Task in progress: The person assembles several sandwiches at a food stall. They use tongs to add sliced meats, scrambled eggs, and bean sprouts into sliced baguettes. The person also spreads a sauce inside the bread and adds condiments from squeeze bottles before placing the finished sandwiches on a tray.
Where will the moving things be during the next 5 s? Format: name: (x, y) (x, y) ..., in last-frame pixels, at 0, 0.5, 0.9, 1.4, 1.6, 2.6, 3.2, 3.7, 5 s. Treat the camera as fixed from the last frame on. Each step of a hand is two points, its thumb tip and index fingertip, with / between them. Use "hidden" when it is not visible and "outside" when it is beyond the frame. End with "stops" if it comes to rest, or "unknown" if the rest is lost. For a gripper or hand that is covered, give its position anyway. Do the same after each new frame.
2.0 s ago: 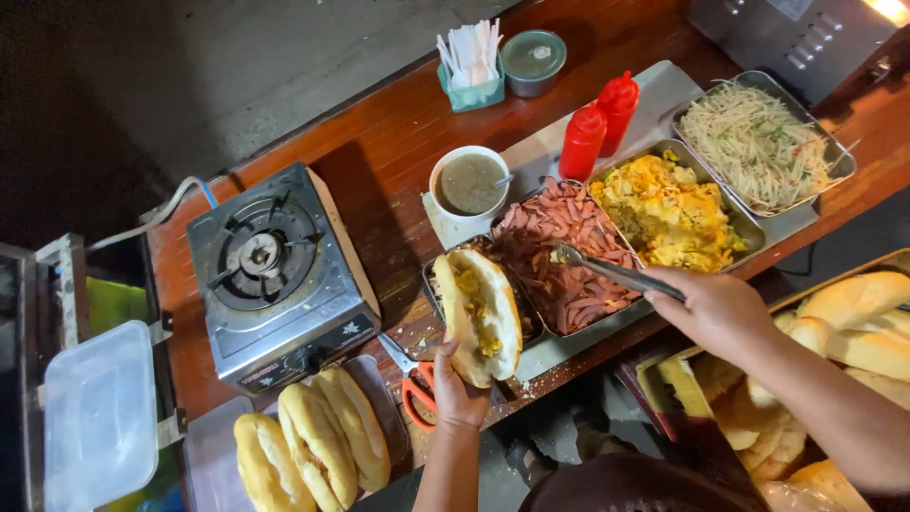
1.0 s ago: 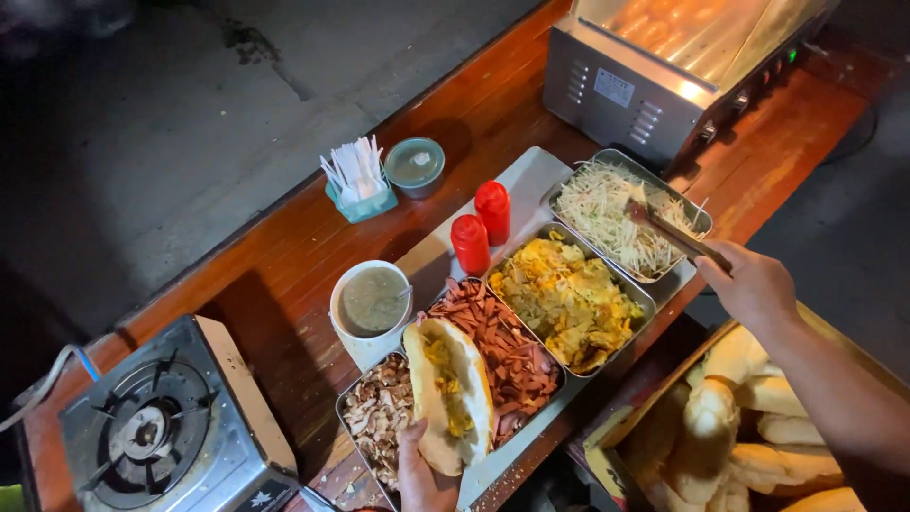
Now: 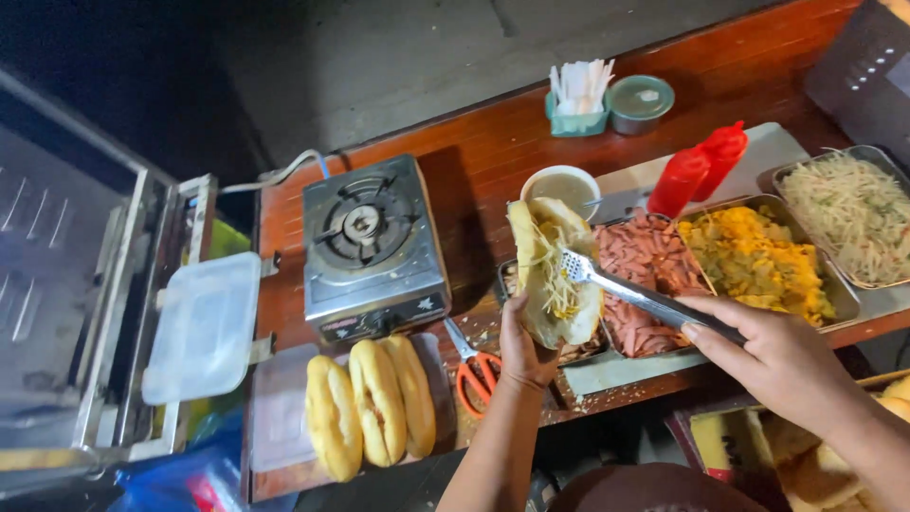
split baguette with egg and fillings: (556, 273) (536, 281) (530, 276) (515, 275) (508, 270) (632, 236) (573, 245) (555, 266) (525, 266)
metal tongs with black handles: (651, 299) (614, 281) (606, 274) (591, 284) (592, 299) outside (731, 289) (681, 275) (681, 283)
left hand: (527, 293)/(546, 275) (503, 307)/(518, 289) (501, 303)/(515, 277) (488, 303)/(499, 276) (492, 299)/(489, 268) (606, 256)/(619, 232) (549, 273)/(556, 252) (534, 295)/(529, 260) (537, 304)/(506, 265)
right hand: (693, 332)/(676, 304) (664, 319)/(649, 276) (654, 309)/(639, 275) (649, 321)/(629, 285) (641, 336)/(626, 294) outside (803, 324)/(771, 289) (743, 311)/(718, 273) (691, 322)/(700, 294)

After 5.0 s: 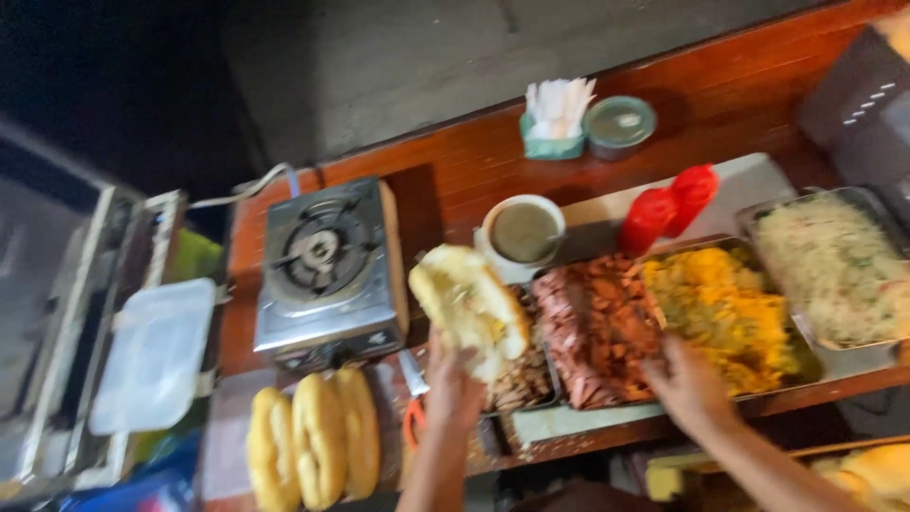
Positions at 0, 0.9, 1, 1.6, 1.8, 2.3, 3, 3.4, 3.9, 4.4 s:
split baguette with egg and fillings: (469, 310) (444, 334) (460, 336) (508, 331) (521, 331) (506, 347) (464, 329) (478, 353) (470, 365) (459, 407)
metal tongs with black handles: (637, 330) (616, 342) (616, 342) (616, 342) (616, 342) (616, 342) (616, 342) (616, 342) (616, 342) (613, 323)
red squeeze bottle: (647, 220) (650, 210) (647, 218) (614, 295) (631, 242) (640, 200) (637, 224) stops
left hand: (476, 354)/(453, 307) (414, 346)/(432, 323) (426, 342)/(445, 324) (468, 324)/(491, 313) (482, 330)/(513, 313) (472, 352)/(500, 332) (433, 333)/(452, 312) (438, 347)/(471, 330) (441, 369)/(466, 338) (426, 409)/(450, 391)
right hand: (648, 369)/(662, 337) (668, 228)/(663, 217) unknown

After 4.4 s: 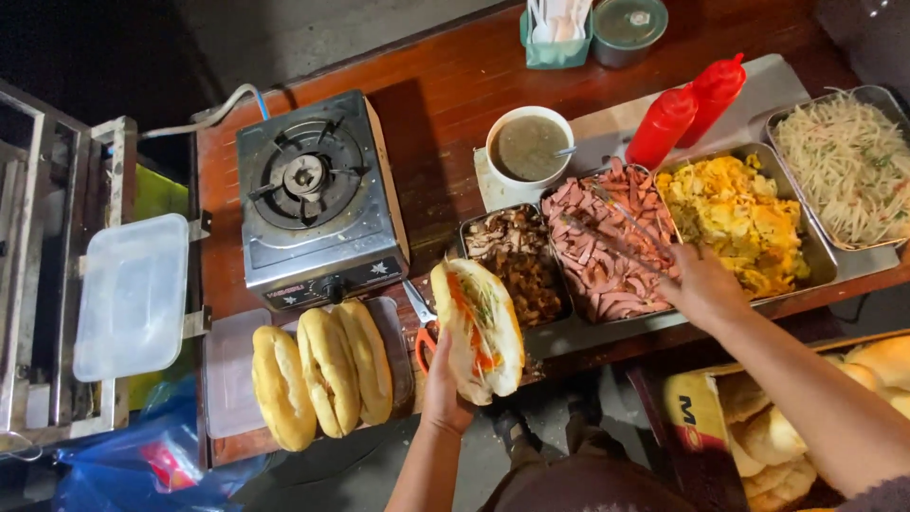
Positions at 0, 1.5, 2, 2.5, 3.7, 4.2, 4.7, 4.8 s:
split baguette with egg and fillings: (478, 329) (538, 317) (523, 320) (544, 307) (458, 319) (447, 354) (462, 344) (460, 349)
metal tongs with black handles: (628, 239) (675, 284) (688, 286) (636, 326) (628, 299) (572, 295) stops
left hand: (445, 331)/(465, 314) (506, 316)/(523, 294) (493, 318)/(500, 303) (511, 303)/(525, 279) (428, 323)/(447, 293) (416, 361)/(435, 335) (431, 349)/(445, 324) (431, 349)/(448, 325)
right hand: (658, 288)/(671, 255) (703, 335)/(704, 295) (712, 323)/(720, 296) (674, 364)/(662, 332) (661, 347)/(654, 307) (596, 326)/(596, 295) (599, 328)/(592, 288) (594, 322)/(589, 285)

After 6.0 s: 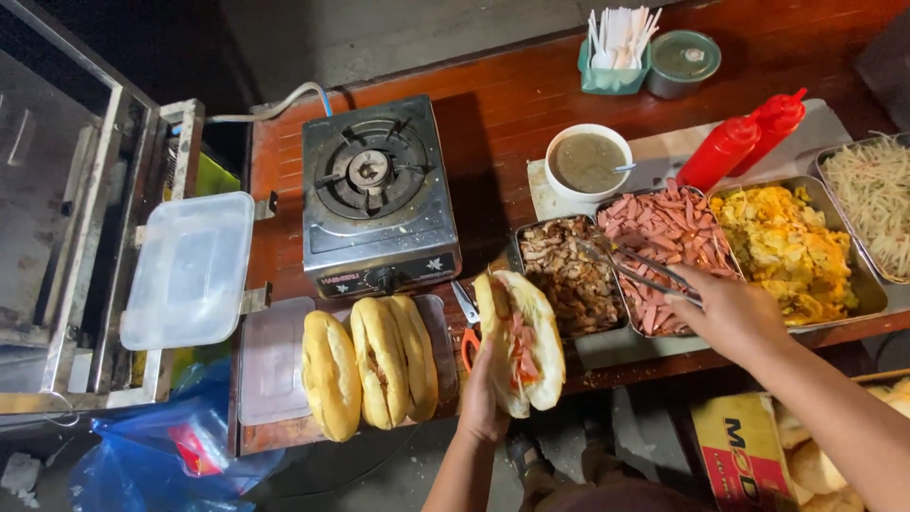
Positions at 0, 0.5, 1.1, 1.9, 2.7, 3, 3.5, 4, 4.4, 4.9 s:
split baguette with egg and fillings: (519, 341) (515, 332) (516, 325) (513, 332) (512, 312) (501, 331) (500, 332) (511, 310) (505, 306) (501, 311)
metal tongs with black handles: (643, 272) (661, 260) (657, 255) (624, 253) (630, 306) (652, 281) (629, 259) (655, 271) (622, 321) (647, 313)
left hand: (492, 333)/(508, 307) (486, 328)/(500, 312) (485, 324)/(493, 312) (481, 333)/(495, 312) (479, 315)/(489, 300) (474, 329)/(493, 301) (471, 333)/(491, 314) (481, 307)/(501, 289) (475, 309)/(490, 290) (471, 315)/(487, 294)
right hand: (667, 296)/(672, 262) (689, 291)/(684, 265) (696, 288)/(686, 262) (659, 278)/(650, 244) (680, 335)/(656, 307) (681, 309)/(676, 273) (651, 282)/(645, 260) (687, 297)/(679, 278) (676, 349)/(652, 326) (702, 353)/(678, 316)

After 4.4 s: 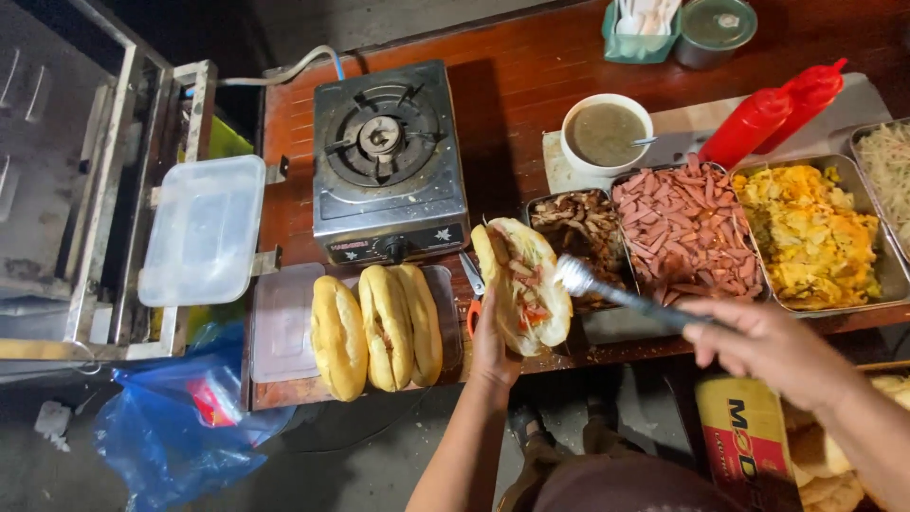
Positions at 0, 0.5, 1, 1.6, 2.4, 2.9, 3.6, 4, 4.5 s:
split baguette with egg and fillings: (522, 284) (519, 288) (511, 286) (548, 299) (459, 305) (452, 311) hidden hidden (453, 316)
metal tongs with black handles: (643, 304) (671, 297) (639, 316) (723, 244) stops
plain golden baguette: hidden hidden hidden hidden hidden hidden outside outside (849, 348)
left hand: (491, 285)/(506, 268) (487, 291)/(503, 271) (481, 294)/(493, 264) (506, 313)/(525, 268) (486, 347)/(437, 314) (487, 361)/(458, 315) (689, 332)/(692, 303) (676, 338)/(680, 320) (865, 339)/(846, 310)
right hand: (697, 336)/(673, 311) (725, 341)/(703, 302) (692, 354)/(674, 314) (616, 315)/(618, 270) (469, 329)/(471, 313) (619, 331)/(599, 323) (883, 431)/outside outside (904, 415)/(851, 385)

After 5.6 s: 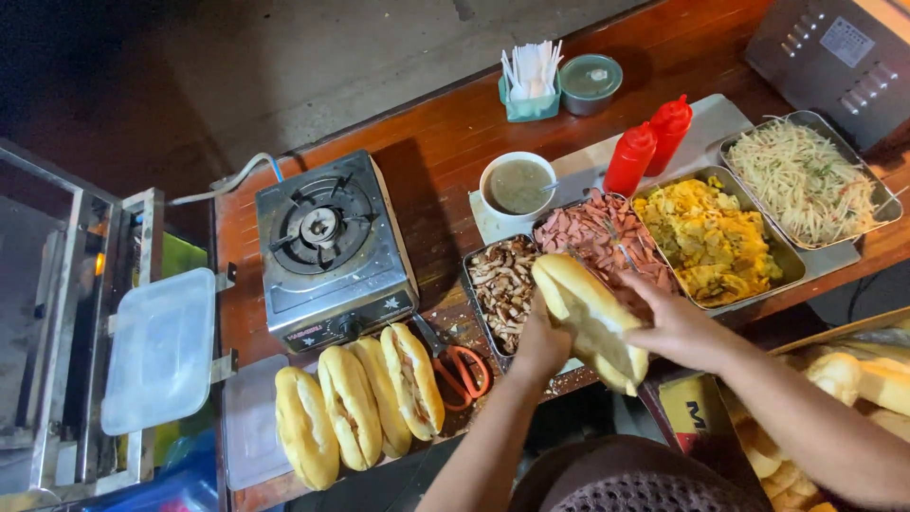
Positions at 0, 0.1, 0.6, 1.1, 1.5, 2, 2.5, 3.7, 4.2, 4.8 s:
metal tongs with black handles: (626, 245) (626, 245) (626, 245) (626, 245) (626, 245) (626, 245) (626, 245) (626, 245) (626, 245) (644, 259)
plain golden baguette: (590, 321) (591, 323) (574, 327) (546, 288) (534, 285) (491, 272) (479, 253) (497, 250) (486, 261) (499, 307)
metal sauce spoon: (549, 186) (549, 186) (549, 186) (549, 186) (549, 186) (550, 186) (527, 179) (490, 193) (539, 191) (539, 191)
left hand: (583, 328)/(556, 280) (593, 321)/(555, 277) (523, 292)/(526, 288) (550, 319)/(542, 301) (504, 285)/(528, 282) (462, 285)/(484, 280) (449, 262)/(473, 266) (459, 258)/(497, 257) (452, 265)/(483, 266) (467, 312)/(486, 307)
right hand: (626, 344)/(613, 285) (605, 342)/(599, 268) (595, 310)/(584, 255) (573, 325)/(552, 278) (569, 314)/(550, 265) (553, 189)/(557, 176) (535, 164)/(531, 166) (510, 175)/(502, 174) (567, 196)/(569, 174) (672, 295)/(670, 263)

